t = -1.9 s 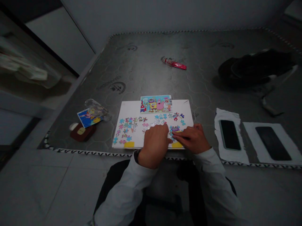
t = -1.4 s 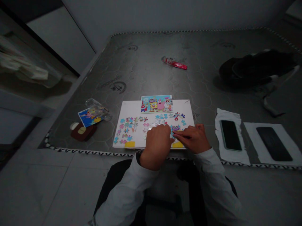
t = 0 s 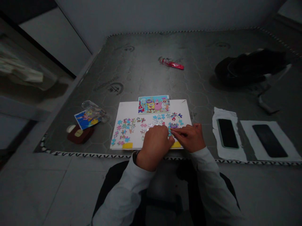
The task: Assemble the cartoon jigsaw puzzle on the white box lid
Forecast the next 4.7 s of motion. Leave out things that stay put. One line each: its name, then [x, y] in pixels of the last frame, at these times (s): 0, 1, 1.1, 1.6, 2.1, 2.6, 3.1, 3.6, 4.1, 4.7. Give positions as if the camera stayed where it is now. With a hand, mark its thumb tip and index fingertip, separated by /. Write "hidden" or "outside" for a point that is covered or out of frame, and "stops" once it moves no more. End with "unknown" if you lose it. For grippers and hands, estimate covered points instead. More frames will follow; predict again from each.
left hand: [170, 136]/[166, 135] [172, 129]/[171, 129] [171, 128]/[170, 129] [169, 133]/[169, 133] [167, 133]/[168, 133] [162, 130]/[163, 131] [162, 129]/[163, 129] [162, 129]/[163, 130] [166, 128]/[169, 126] [170, 129]/[176, 126]
right hand: [172, 131]/[171, 130] [172, 130]/[172, 130] [172, 130]/[172, 130] [173, 130]/[172, 129] [172, 130]/[172, 131] [172, 130]/[171, 130] [171, 131]/[170, 127] [172, 132]/[170, 129] [173, 131]/[172, 125] [177, 129]/[178, 124]

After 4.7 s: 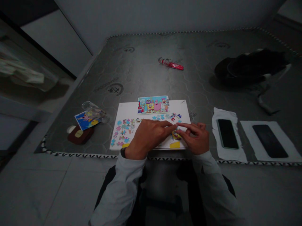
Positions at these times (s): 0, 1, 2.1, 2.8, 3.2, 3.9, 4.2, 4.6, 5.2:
left hand: [169, 130]/[175, 127] [170, 134]/[168, 131] [166, 137]/[167, 131] [167, 137]/[167, 132] [167, 138]/[167, 132] [168, 137]/[168, 134] [168, 133]/[166, 132] [167, 132]/[165, 131] [164, 165]/[164, 163]
right hand: [176, 129]/[177, 124] [175, 131]/[177, 128] [174, 134]/[174, 131] [174, 134]/[174, 130] [174, 135]/[173, 130] [174, 133]/[173, 131] [175, 130]/[174, 129] stops

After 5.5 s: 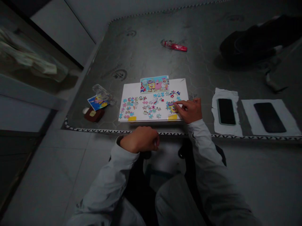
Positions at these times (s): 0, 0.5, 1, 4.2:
left hand: [156, 149]/[157, 146] [153, 168]/[154, 164] [150, 157]/[149, 151] [175, 154]/[174, 151]
right hand: [174, 104]/[174, 104] [184, 119]/[184, 116] [191, 170]/[194, 159] [181, 161]/[182, 155]

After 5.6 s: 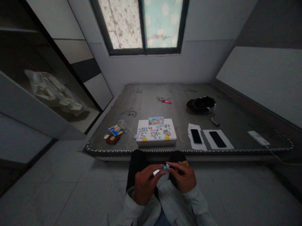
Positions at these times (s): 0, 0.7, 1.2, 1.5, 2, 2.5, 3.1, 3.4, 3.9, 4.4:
turquoise jigsaw piece: [166, 167] [163, 156] [164, 143] [166, 131] [163, 131] [163, 133] hidden hidden hidden hidden
left hand: [165, 173]/[164, 168] [163, 158]/[163, 156] [165, 145]/[163, 143] [166, 130]/[165, 130] [160, 130]/[161, 130] [154, 130]/[154, 131] [152, 128]/[151, 129] stops
right hand: [167, 168]/[166, 163] [165, 156]/[162, 154] [165, 143]/[162, 143] [167, 131]/[166, 132] [164, 131]/[164, 132] [165, 131]/[165, 132] [162, 130]/[163, 132] [163, 130]/[163, 131] [164, 126]/[164, 125] [163, 126]/[163, 126]

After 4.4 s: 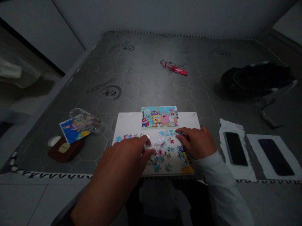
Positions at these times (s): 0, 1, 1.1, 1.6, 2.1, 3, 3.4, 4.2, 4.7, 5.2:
left hand: [150, 150]/[148, 146] [153, 150]/[151, 144] [153, 149]/[151, 144] [175, 148]/[173, 142] [183, 150]/[180, 153] [176, 145]/[171, 148] [179, 145]/[173, 147] [179, 144]/[172, 146] [176, 144]/[171, 145] [168, 150]/[168, 147]
right hand: [177, 135]/[176, 132] [177, 137]/[178, 135] [177, 138]/[178, 136] [181, 147]/[181, 146] [181, 152]/[183, 151] [191, 150]/[194, 148] [192, 151]/[195, 149] [191, 150]/[195, 150] [190, 151]/[195, 150] [189, 148]/[195, 149]

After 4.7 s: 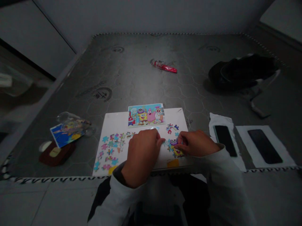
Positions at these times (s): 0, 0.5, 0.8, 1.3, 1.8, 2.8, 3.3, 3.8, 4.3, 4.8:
left hand: [161, 139]/[157, 141] [153, 146]/[154, 144] [154, 145]/[155, 145] [160, 140]/[163, 133] [165, 137]/[167, 130] [163, 145]/[161, 148] [164, 144]/[158, 148] [162, 150]/[161, 144] [163, 150]/[160, 147] [165, 149]/[161, 146]
right hand: [176, 146]/[181, 145] [175, 143]/[180, 144] [174, 143]/[180, 143] [173, 142]/[174, 142] [172, 136]/[171, 138] [173, 147]/[173, 146] stops

